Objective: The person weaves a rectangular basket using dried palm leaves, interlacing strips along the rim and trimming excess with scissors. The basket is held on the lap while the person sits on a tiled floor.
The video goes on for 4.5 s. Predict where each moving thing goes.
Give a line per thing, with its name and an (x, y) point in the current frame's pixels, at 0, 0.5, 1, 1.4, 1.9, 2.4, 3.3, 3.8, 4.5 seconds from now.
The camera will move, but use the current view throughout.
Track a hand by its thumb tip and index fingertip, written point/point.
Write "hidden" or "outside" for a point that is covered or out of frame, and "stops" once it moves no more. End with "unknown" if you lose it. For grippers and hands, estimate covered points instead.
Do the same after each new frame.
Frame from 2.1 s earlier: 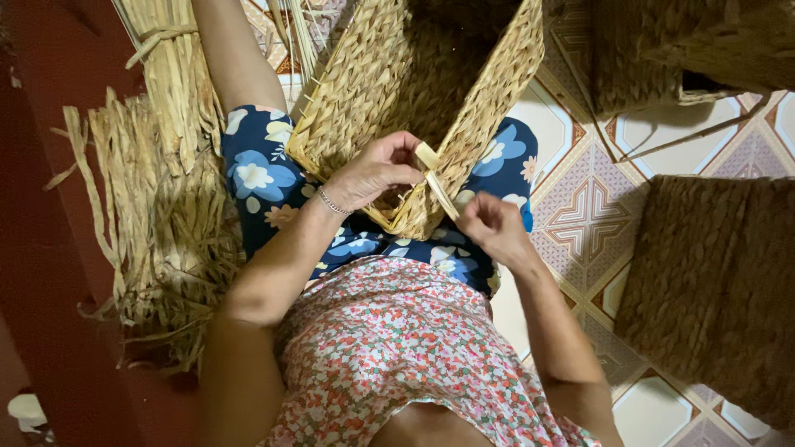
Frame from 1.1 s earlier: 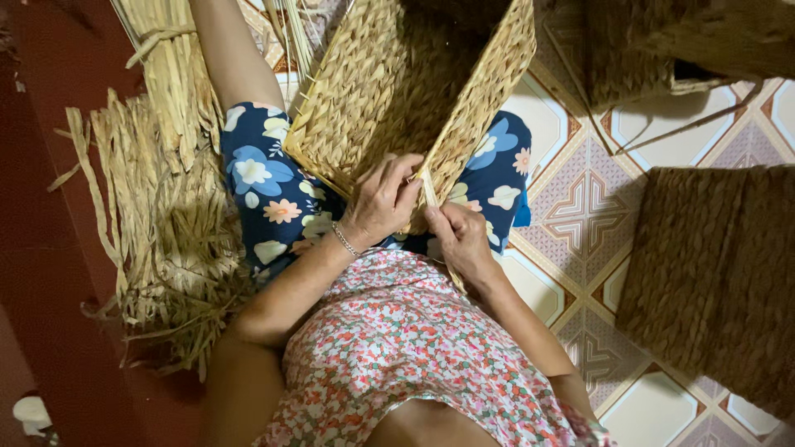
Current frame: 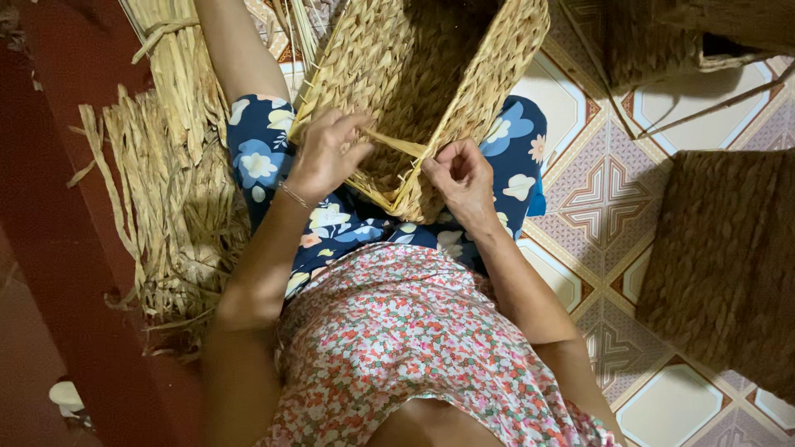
pale dried leaf strip: (395, 143) (398, 134) (407, 131) (407, 136) (433, 197) (430, 185) (362, 141) (394, 153) (398, 143)
left hand: (365, 142)/(365, 117) (396, 145)/(404, 134) (416, 158)/(419, 142) (410, 160)/(413, 140) (411, 174)/(419, 149) (417, 186)/(418, 159) (399, 144)/(407, 160) (372, 151)/(375, 130) (383, 143)/(392, 136)
right hand: (427, 162)/(442, 164) (430, 162)/(443, 163) (431, 163)/(443, 162) (430, 173)/(437, 165) (455, 232)/(461, 234) (432, 200)/(430, 212) (437, 159)/(439, 139) (418, 172)/(442, 142) (418, 172)/(437, 155)

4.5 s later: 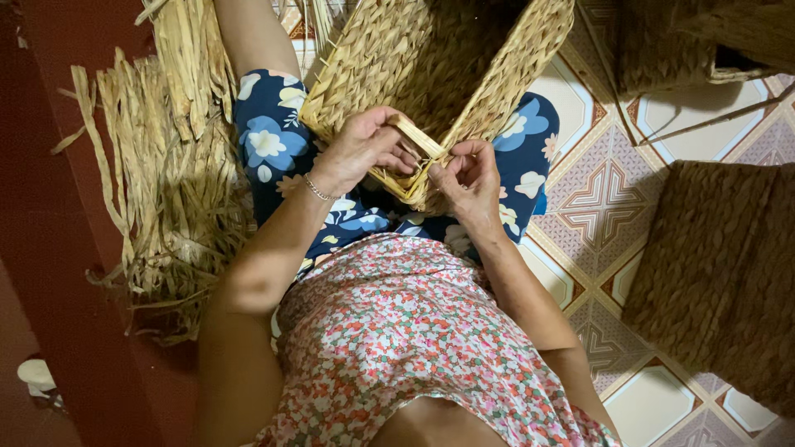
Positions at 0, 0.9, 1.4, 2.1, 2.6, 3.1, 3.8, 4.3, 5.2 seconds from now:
pale dried leaf strip: (416, 137) (420, 146) (439, 197) (441, 187) (446, 192) (433, 208) (415, 151) (416, 147) (415, 162)
left hand: (400, 136)/(410, 129) (417, 161)/(428, 143) (420, 169)/(430, 149) (432, 176)/(429, 169) (436, 179)/(429, 182) (434, 171)/(427, 176) (396, 128)/(395, 111) (393, 143)/(398, 132) (417, 172)/(408, 156)
right hand: (435, 168)/(455, 152) (432, 178)/(442, 166) (460, 219)/(464, 223) (442, 198)/(448, 216) (450, 209)/(462, 233) (456, 224)/(457, 238) (430, 174)/(452, 131) (431, 172)/(454, 157) (428, 177)/(442, 177)

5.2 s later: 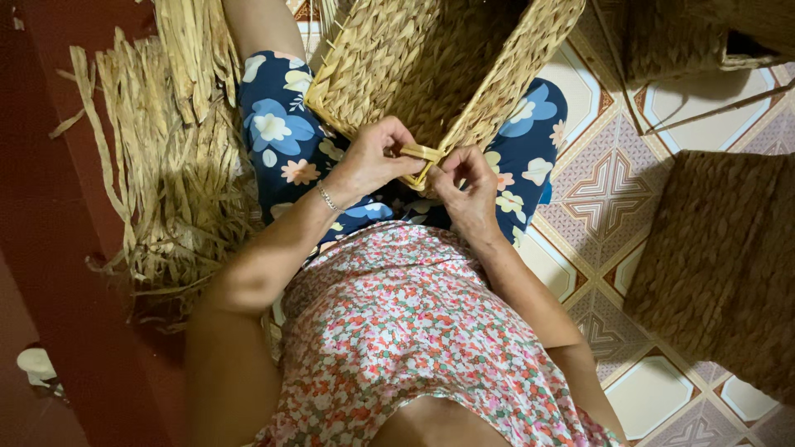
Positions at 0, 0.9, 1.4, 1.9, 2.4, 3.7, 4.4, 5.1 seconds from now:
pale dried leaf strip: (420, 153) (436, 163) (443, 194) (437, 187) (440, 185) (421, 162) stops
left hand: (421, 163)/(412, 147) (426, 152)/(427, 150) (425, 171)/(427, 161) (430, 181)/(430, 166) (425, 190)/(426, 173) (407, 153)/(411, 146) (413, 162)/(415, 149) (415, 170)/(420, 158)
right hand: (433, 170)/(447, 170) (450, 187)/(453, 191) (468, 197)/(457, 201) (444, 200)/(456, 221) (455, 192)/(456, 218) (431, 172)/(450, 165) (432, 172)/(446, 171) (432, 183)/(431, 184)

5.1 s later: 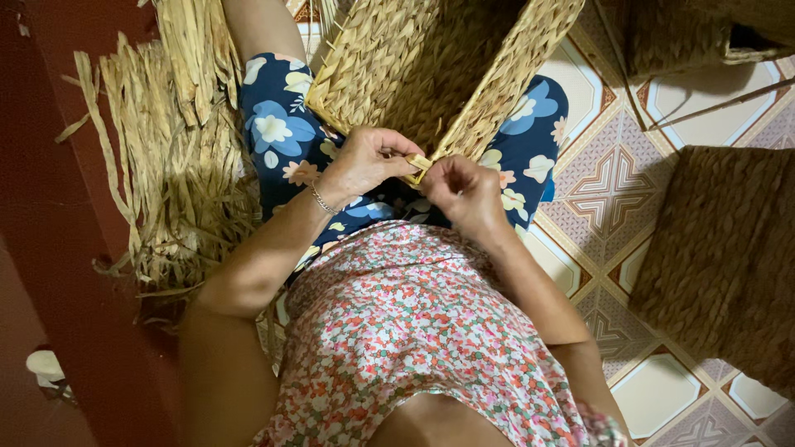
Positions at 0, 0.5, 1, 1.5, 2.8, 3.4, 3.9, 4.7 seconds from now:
woven rectangular basket: (442, 65) (436, 66) (437, 71) (438, 73) (451, 62) (476, 86) (494, 97) (502, 104)
pale dried leaf strip: (421, 163) (417, 164) (440, 193) (430, 189) (428, 161) (571, 167) (585, 179) (568, 172)
left hand: (414, 167)/(420, 155) (416, 165)/(424, 146) (426, 186)/(421, 160) (420, 186)/(418, 168) (425, 151)/(412, 149) (555, 167)/(543, 171) (564, 188)/(570, 173) (559, 167)/(562, 159)
right hand: (431, 180)/(431, 180) (432, 179)/(430, 183) (463, 205)/(460, 208) (432, 205)/(441, 220) (430, 176)/(461, 170) (578, 179)/(595, 163) (573, 198)/(586, 182) (566, 195)/(595, 183)

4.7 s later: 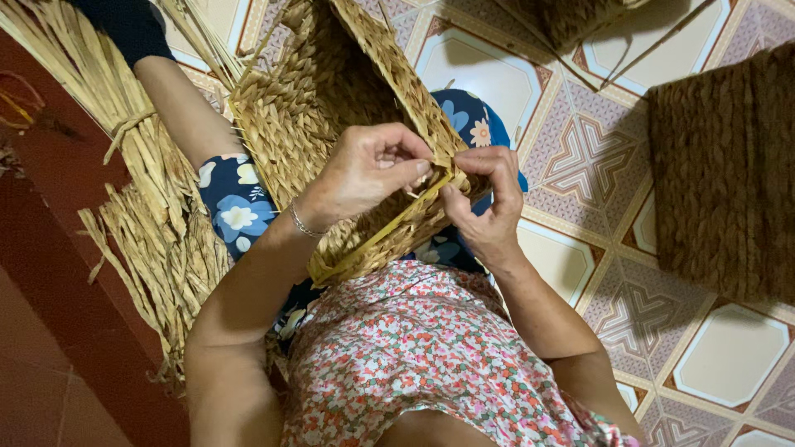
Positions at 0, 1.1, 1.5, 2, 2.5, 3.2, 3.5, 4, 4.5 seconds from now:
woven rectangular basket: (348, 137) (348, 131) (347, 130) (340, 131) (324, 151) (324, 144) (333, 146) (332, 162) (343, 137)
pale dried leaf strip: (437, 165) (440, 169) (441, 172) (448, 184) (441, 202) (434, 204) (407, 243) (406, 251) hidden
left hand: (424, 165)/(428, 156) (432, 174)/(430, 154) (426, 187)/(430, 162) (430, 191)/(435, 174) (401, 147)/(408, 149) (365, 152)/(363, 145) (388, 227)/(385, 211) (395, 249)/(390, 218) (353, 245)/(352, 242)
right hand: (448, 185)/(462, 165) (450, 185)/(460, 181) (443, 203)/(454, 184) (465, 193)/(472, 193) (422, 199)/(451, 152) (425, 213)/(444, 179) (411, 250)/(417, 216) (407, 252)/(410, 224) (367, 255)/(368, 225)

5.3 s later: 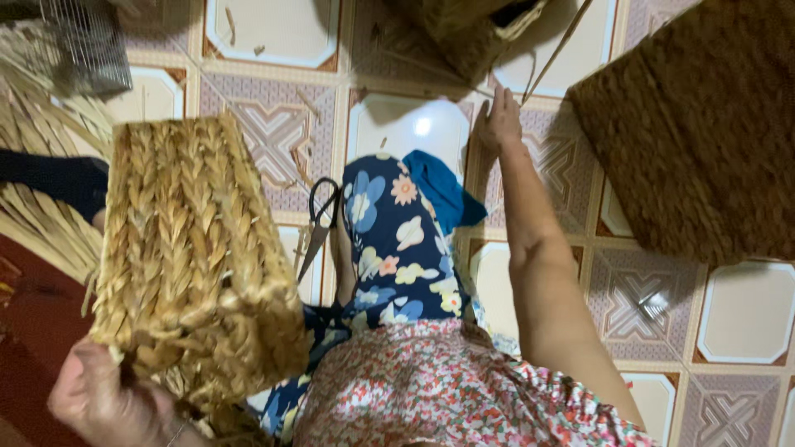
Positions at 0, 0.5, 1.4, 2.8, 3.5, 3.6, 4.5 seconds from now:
woven rectangular basket: (196, 255) (195, 274) (205, 290) (265, 256) (265, 256) (265, 256) (270, 232)
long dried leaf strip: (556, 50) (538, 77) (516, 93) (285, 290) (389, 277) (394, 274) (423, 185)
left hand: (85, 348)/(127, 362) (81, 341)/(124, 335) (49, 277)/(98, 311) (187, 281)/(206, 282) (364, 352)/(355, 329) (347, 342)/(325, 311) (328, 261)/(326, 249)
right hand: (480, 99)/(495, 71) (465, 149)/(474, 145) (524, 210)/(522, 200) (497, 247)/(496, 241) (371, 328)/(361, 308) (382, 300)/(374, 295) (356, 228)/(360, 229)

